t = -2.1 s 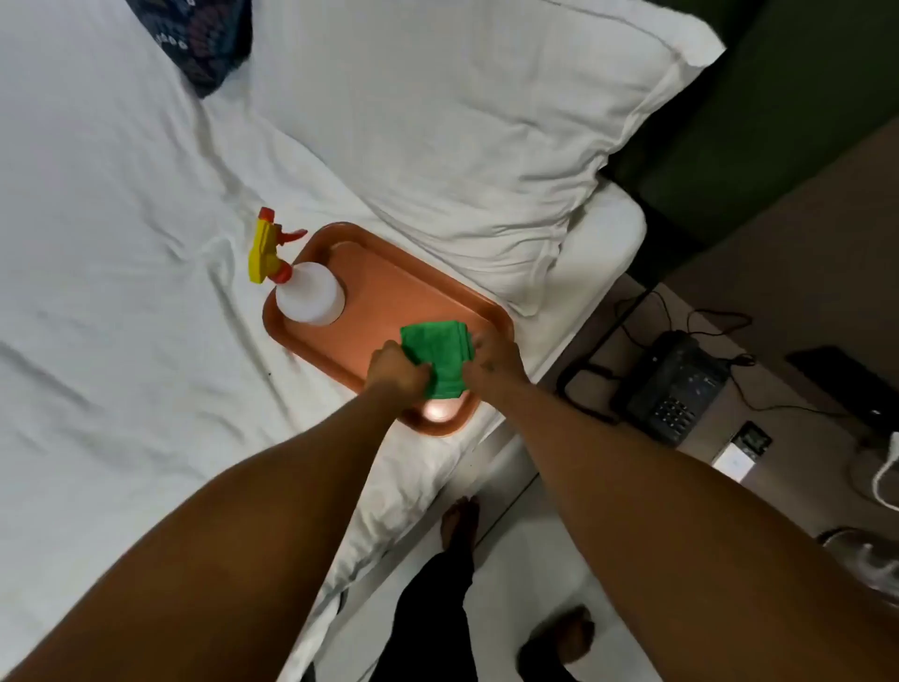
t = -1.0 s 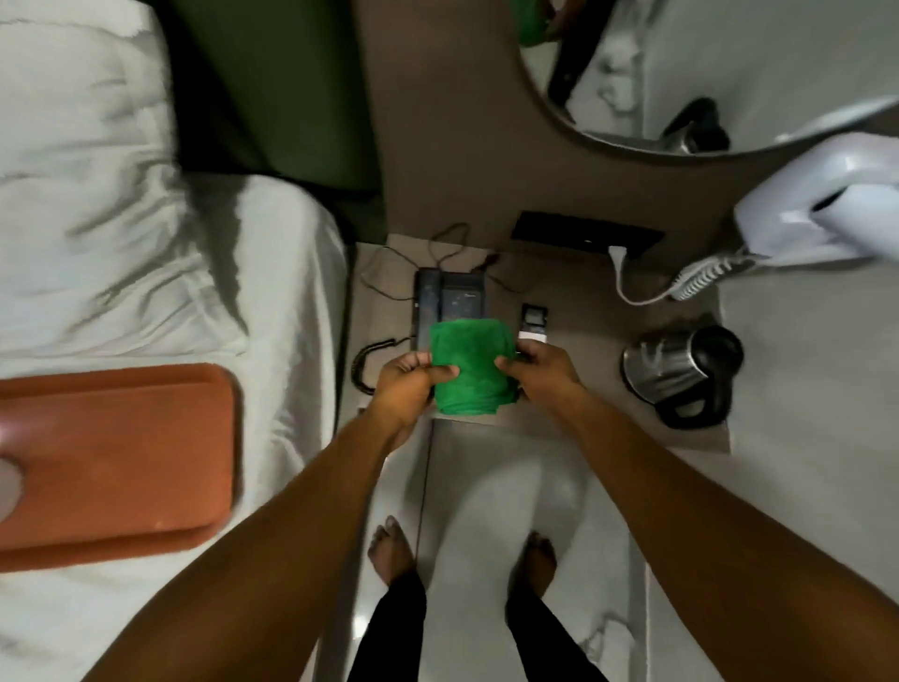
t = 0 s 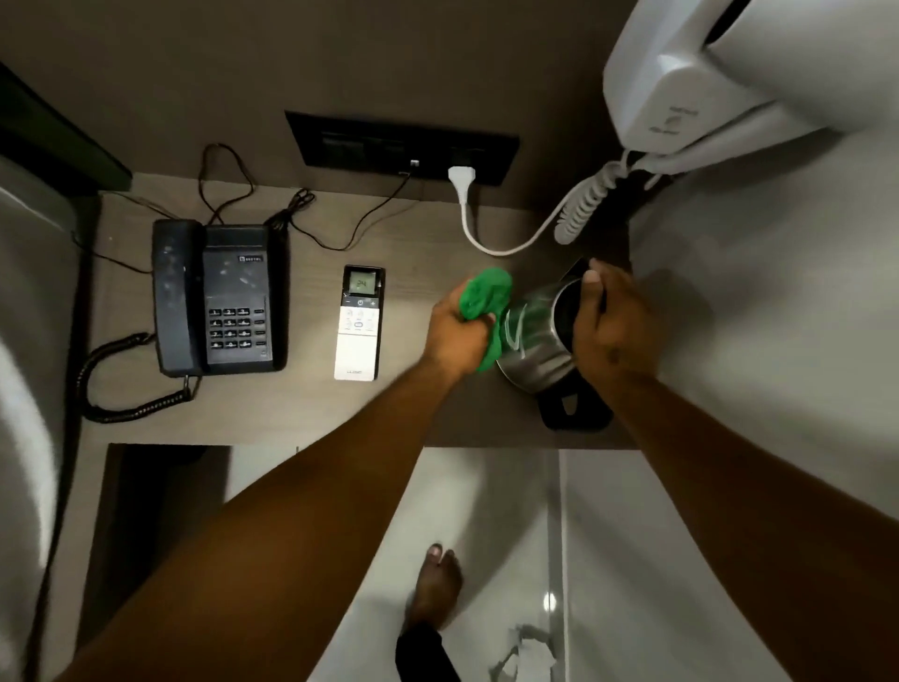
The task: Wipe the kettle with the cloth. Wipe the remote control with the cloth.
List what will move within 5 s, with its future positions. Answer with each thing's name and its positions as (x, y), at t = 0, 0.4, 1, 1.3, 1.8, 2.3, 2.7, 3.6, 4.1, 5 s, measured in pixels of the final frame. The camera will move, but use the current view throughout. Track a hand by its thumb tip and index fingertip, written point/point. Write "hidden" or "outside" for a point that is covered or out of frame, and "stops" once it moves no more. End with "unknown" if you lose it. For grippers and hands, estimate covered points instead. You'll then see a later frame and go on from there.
green cloth: (487, 304) (548, 292) (512, 321) (507, 336) (512, 308) (533, 370) (548, 289) (516, 327) (446, 356) (371, 258)
left hand: (497, 327)/(496, 292) (531, 281)/(532, 272) (511, 284)/(524, 279) (494, 311)/(496, 310) (537, 275)/(543, 288) (509, 352)/(509, 338) (545, 259)/(560, 258) (512, 284)/(511, 296) (432, 358)/(455, 341) (379, 382)/(333, 356)
right hand: (594, 272)/(592, 264) (595, 271)/(591, 261) (594, 273)/(591, 260) (594, 273)/(592, 259) (592, 275)/(592, 262) (594, 276)/(592, 260) (592, 276)/(592, 263) (594, 274)/(594, 259) (586, 280)/(597, 261) (384, 285)/(375, 239)

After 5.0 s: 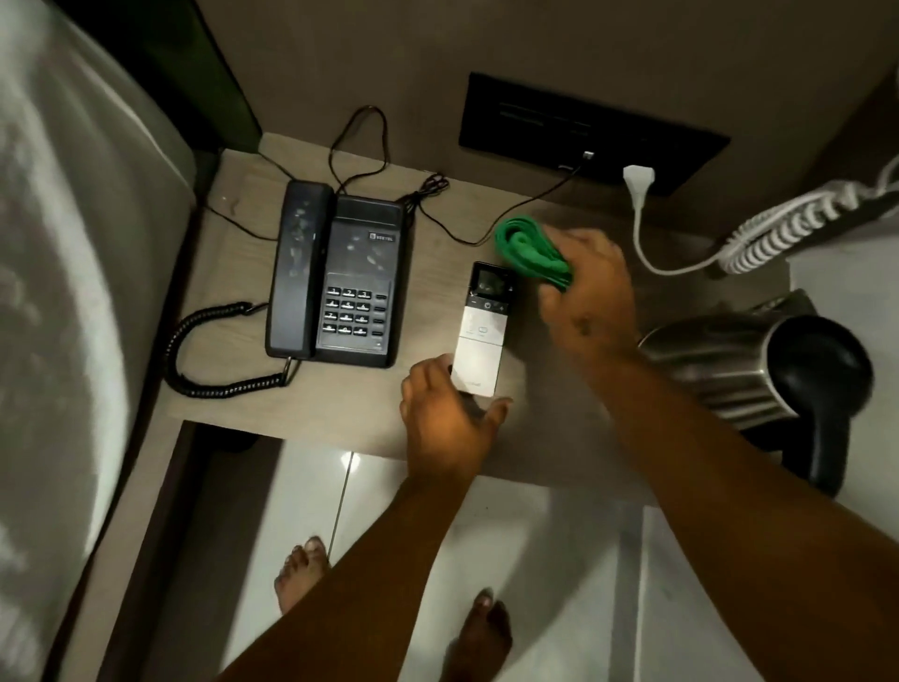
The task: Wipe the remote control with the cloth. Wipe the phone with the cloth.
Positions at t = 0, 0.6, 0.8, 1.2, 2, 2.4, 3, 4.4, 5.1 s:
green cloth: (532, 253) (471, 303) (474, 252) (479, 304) (475, 263) (480, 343) (370, 194) (362, 201) (354, 218)
left hand: (504, 399)/(451, 360) (494, 394)/(452, 375) (497, 394)/(452, 374) (494, 396)/(454, 379) (497, 396)/(451, 373) (481, 394)/(445, 363) (397, 354)/(266, 327) stops
right hand: (542, 287)/(542, 232) (485, 315)/(471, 283) (498, 276)/(484, 242) (491, 317)/(484, 294) (502, 295)/(487, 261) (477, 353)/(485, 333) (405, 215)/(386, 177) (406, 247)/(359, 222) (371, 243)/(351, 196)

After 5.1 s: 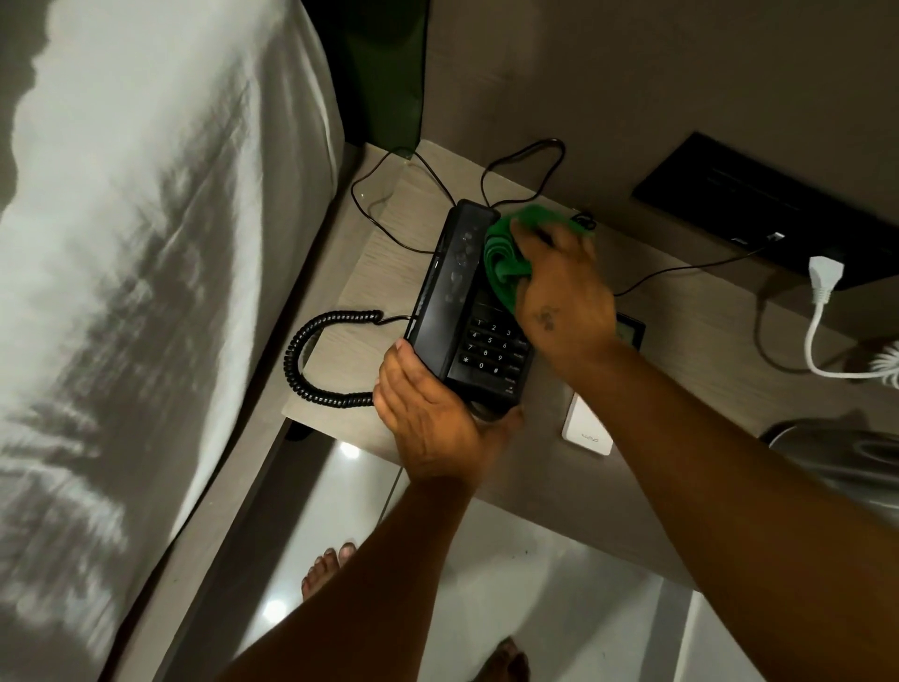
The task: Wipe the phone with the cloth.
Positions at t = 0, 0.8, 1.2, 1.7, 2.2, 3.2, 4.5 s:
green cloth: (515, 253) (523, 239) (506, 327) (473, 228) (476, 217) (463, 306) (517, 349)
left hand: (521, 402)/(400, 346) (523, 404)/(401, 345) (512, 381)/(403, 350) (515, 401)/(403, 348) (514, 401)/(402, 349) (512, 391)/(402, 349) (507, 402)/(400, 347)
right hand: (528, 283)/(518, 230) (543, 269)/(522, 225) (519, 344)/(501, 309) (485, 237)/(469, 194) (497, 245)/(464, 214) (460, 375)/(435, 359) (511, 403)/(490, 373)

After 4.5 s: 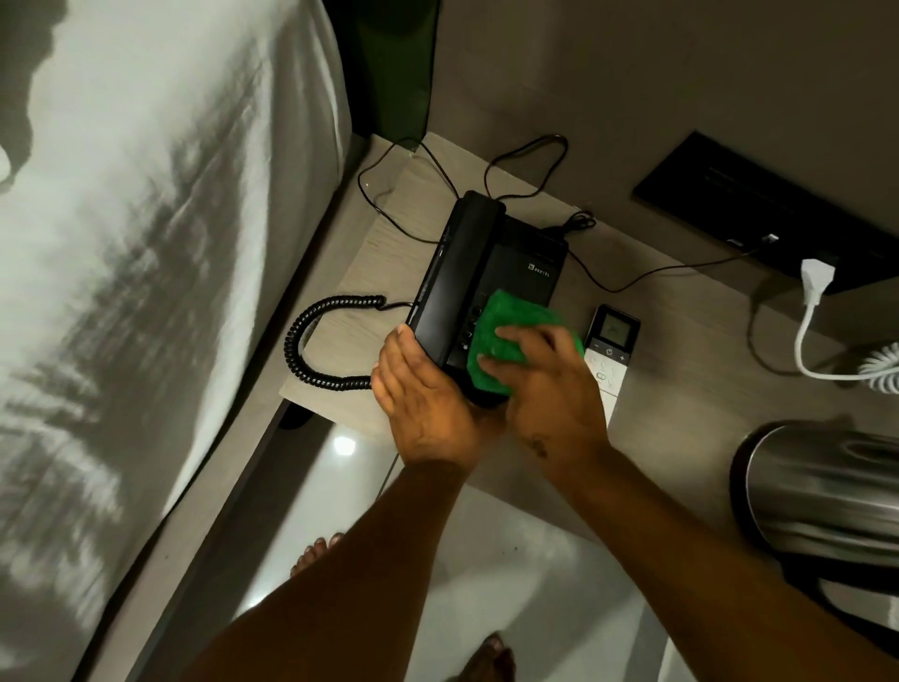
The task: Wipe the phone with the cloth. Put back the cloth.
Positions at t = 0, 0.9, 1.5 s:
green cloth: (514, 337) (109, 297) outside
left hand: (502, 390)/(399, 332) outside/(90, 240) outside
right hand: (506, 391)/(486, 361) (156, 255)/(153, 242) outside

